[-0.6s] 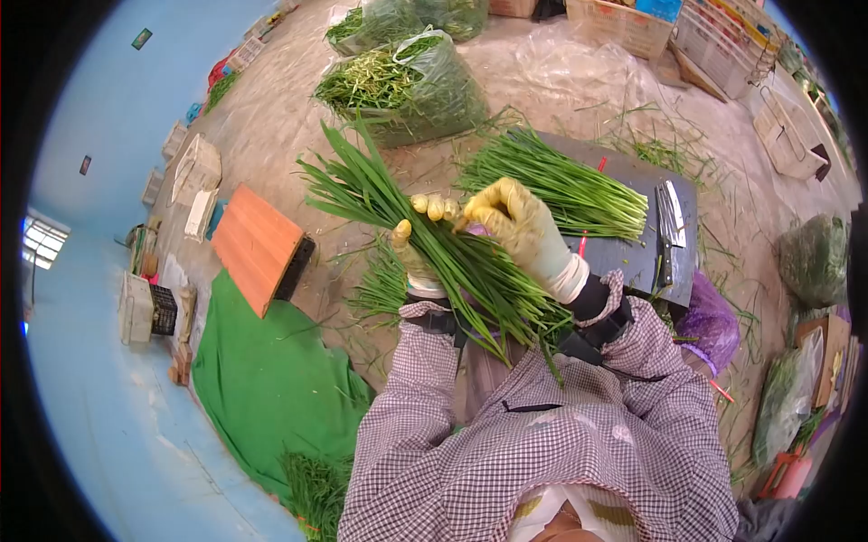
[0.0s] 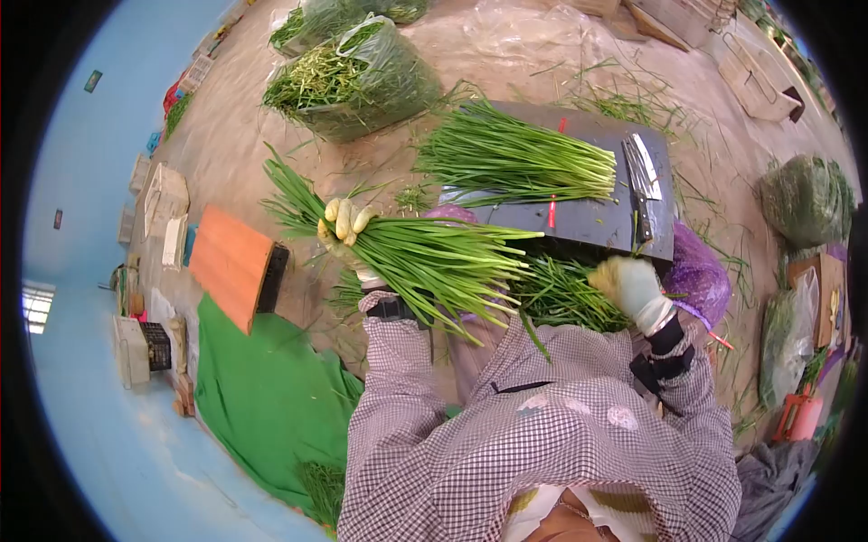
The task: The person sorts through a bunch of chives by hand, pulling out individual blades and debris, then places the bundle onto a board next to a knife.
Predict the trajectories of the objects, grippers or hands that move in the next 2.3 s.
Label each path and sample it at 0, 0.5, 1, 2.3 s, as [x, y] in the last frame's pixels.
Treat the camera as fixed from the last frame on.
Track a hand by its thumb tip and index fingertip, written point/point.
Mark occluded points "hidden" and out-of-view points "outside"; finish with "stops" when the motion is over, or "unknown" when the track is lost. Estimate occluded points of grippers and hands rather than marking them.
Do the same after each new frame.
left hand: [320, 222]/[328, 223] [322, 211]/[333, 218] [308, 219]/[318, 232] [301, 213]/[310, 226]
right hand: [596, 280]/[607, 283] [523, 256]/[520, 258] [595, 300]/[597, 295] [577, 272]/[586, 271]

